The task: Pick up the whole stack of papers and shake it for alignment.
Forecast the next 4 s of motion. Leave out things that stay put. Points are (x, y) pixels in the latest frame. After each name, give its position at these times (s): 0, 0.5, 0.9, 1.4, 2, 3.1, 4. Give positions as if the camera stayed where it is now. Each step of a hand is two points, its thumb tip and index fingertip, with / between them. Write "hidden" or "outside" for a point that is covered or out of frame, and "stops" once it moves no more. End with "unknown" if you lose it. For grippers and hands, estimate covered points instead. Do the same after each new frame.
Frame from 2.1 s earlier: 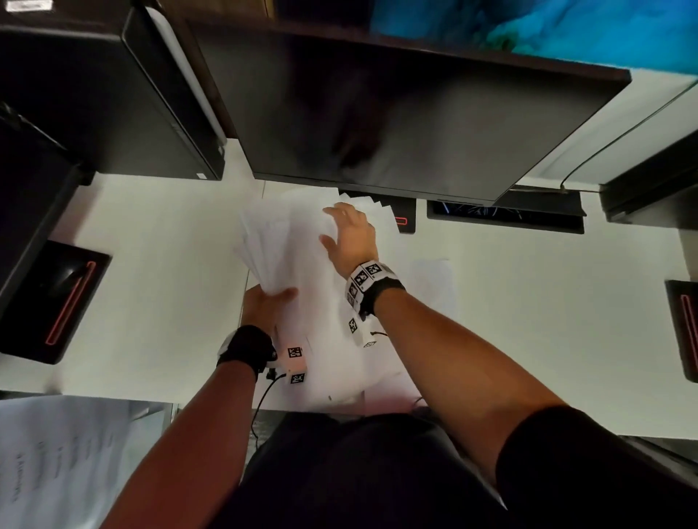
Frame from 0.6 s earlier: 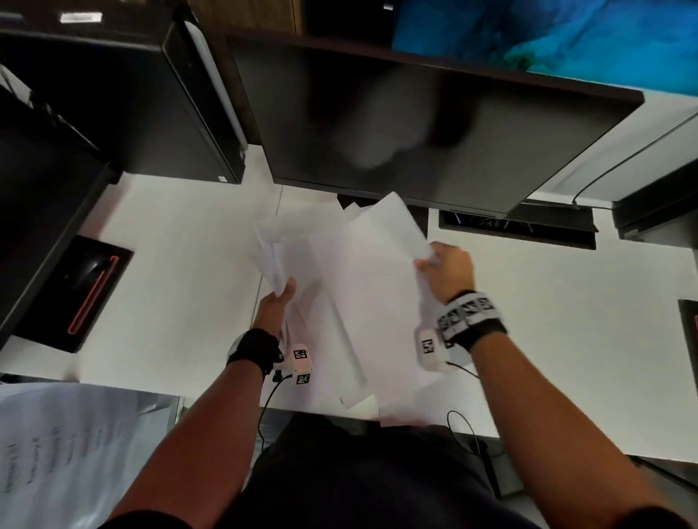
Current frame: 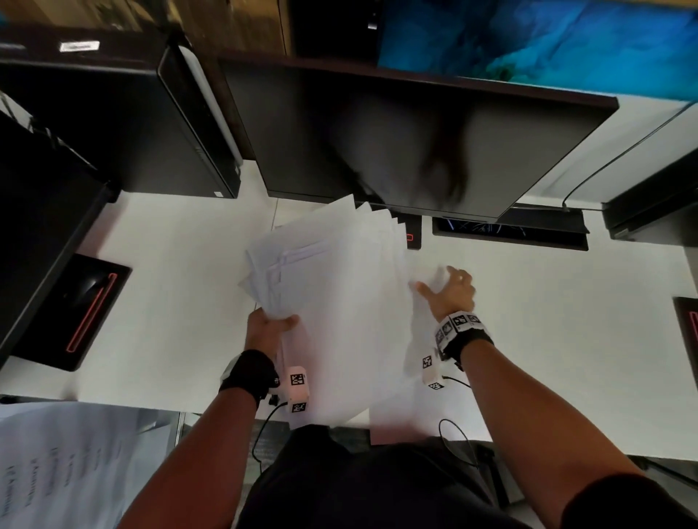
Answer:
stack of white papers: (333, 311) (330, 312) (340, 320) (323, 318) (338, 317) (373, 245) (379, 264)
loose white paper sheet: (425, 365) (425, 348) (485, 295) (342, 323) hidden hidden hidden
left hand: (299, 322)/(294, 307) (296, 327)/(287, 314) (298, 331)/(290, 318) (299, 313)/(293, 320) (299, 309)/(294, 323) (331, 279)/(325, 275) (333, 277)/(323, 250)
right hand: (416, 286)/(450, 273) (433, 342)/(454, 344) (533, 300)/(543, 295) (369, 297)/(376, 281) (387, 304)/(414, 278) (428, 278)/(437, 266) (430, 280)/(441, 257)

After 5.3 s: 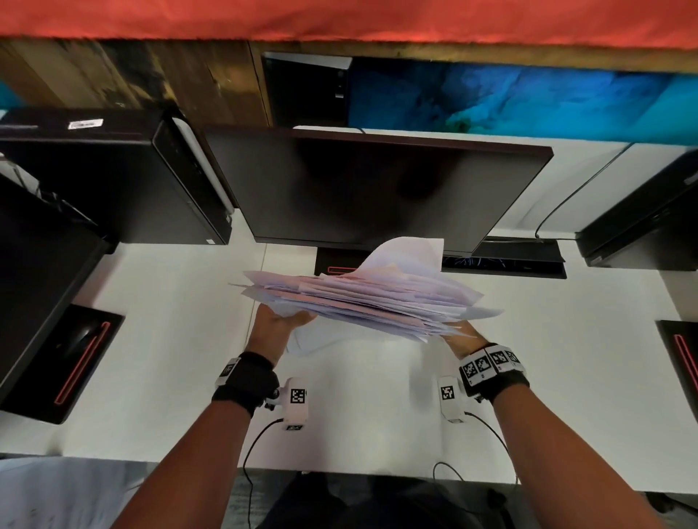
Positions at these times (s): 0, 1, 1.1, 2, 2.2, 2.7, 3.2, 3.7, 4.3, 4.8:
stack of white papers: (365, 297) (364, 312) (359, 311) (330, 315) (310, 315) (330, 313) (322, 320) (322, 329) (324, 347) (305, 344)
left hand: (312, 313)/(307, 287) (320, 334)/(309, 314) (323, 337)/(312, 315) (308, 334)/(299, 318) (302, 334)/(293, 318) (297, 338)/(293, 329) (295, 344)/(290, 329) (299, 349)/(292, 338) (294, 354)/(284, 350) (294, 354)/(286, 351)
right hand: (426, 310)/(426, 317) (411, 332)/(421, 314) (405, 334)/(415, 318) (399, 347)/(397, 321) (374, 368)/(372, 326) (408, 312)/(399, 303) (413, 365)/(430, 334) (397, 350)/(400, 358) (453, 328)/(460, 339) (483, 285)/(475, 265)

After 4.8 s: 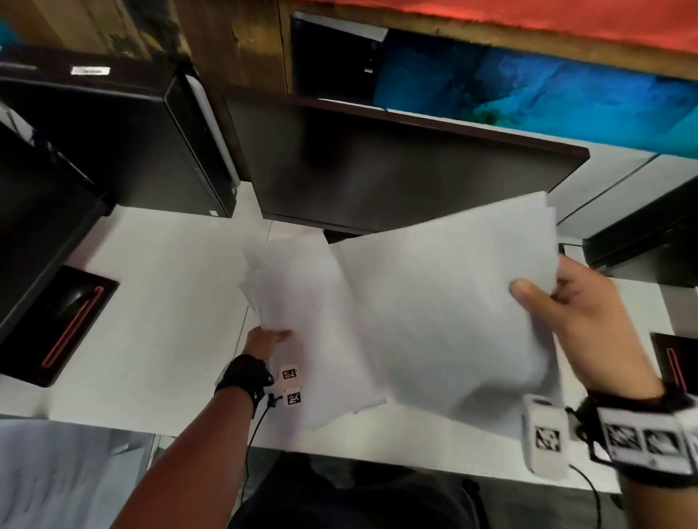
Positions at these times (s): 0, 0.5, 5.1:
stack of white papers: (305, 327) (323, 334) (374, 276)
loose white paper sheet: (453, 311) (337, 339) hidden
left hand: (294, 336)/(285, 332) (297, 319)/(293, 329) (341, 280)/(334, 266)
right hand: (513, 285)/(507, 264) (379, 305)/(369, 292) (440, 304)/(437, 290)

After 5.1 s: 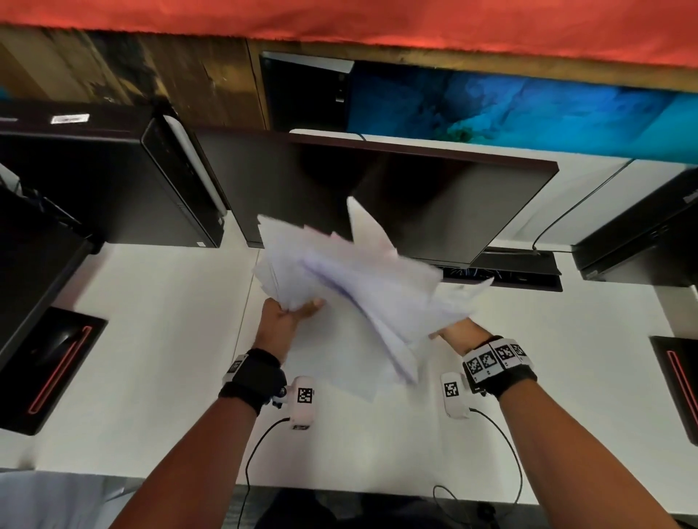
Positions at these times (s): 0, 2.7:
stack of white papers: (358, 300) (377, 275)
left hand: (325, 306)/(317, 292) (343, 282)/(341, 275)

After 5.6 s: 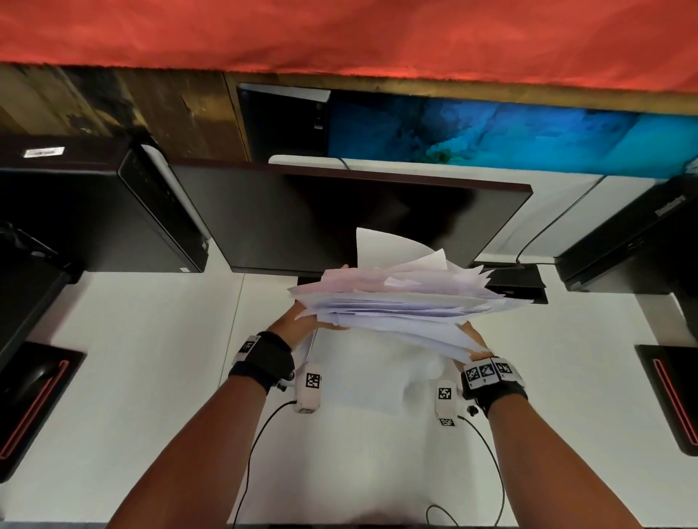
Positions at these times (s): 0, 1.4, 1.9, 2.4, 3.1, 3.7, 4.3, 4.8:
stack of white papers: (393, 308) (369, 350) (371, 356) (362, 367) (357, 298) (357, 285) (361, 279) (366, 305)
left hand: (355, 306)/(336, 293) (333, 323)/(338, 319) (342, 330)/(343, 330) (335, 334)/(342, 337) (313, 310)/(310, 284) (316, 309)/(294, 282) (310, 305)/(288, 276) (326, 333)/(316, 312)
right hand: (446, 331)/(455, 325) (430, 344)/(412, 331) (423, 331)/(405, 329) (425, 331)/(407, 333) (402, 324)/(413, 295) (406, 313)/(418, 290) (417, 299)/(426, 280) (410, 326)/(421, 305)

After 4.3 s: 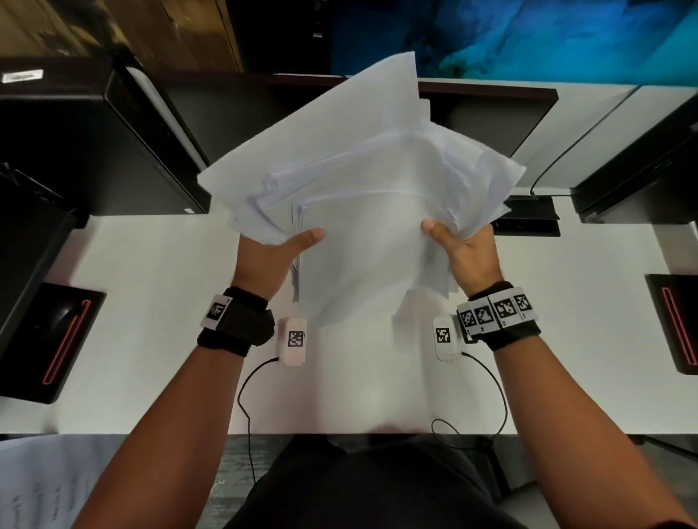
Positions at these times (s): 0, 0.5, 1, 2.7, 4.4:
stack of white papers: (369, 202) (374, 232) (380, 234) (385, 248) hidden
left hand: (318, 229)/(294, 200) (334, 261)/(324, 241) (344, 264)/(332, 241) (342, 254)/(326, 229) unknown
right hand: (428, 221)/(437, 200) (419, 252)/(431, 232) (414, 263)/(423, 251) (422, 269)/(428, 241) unknown

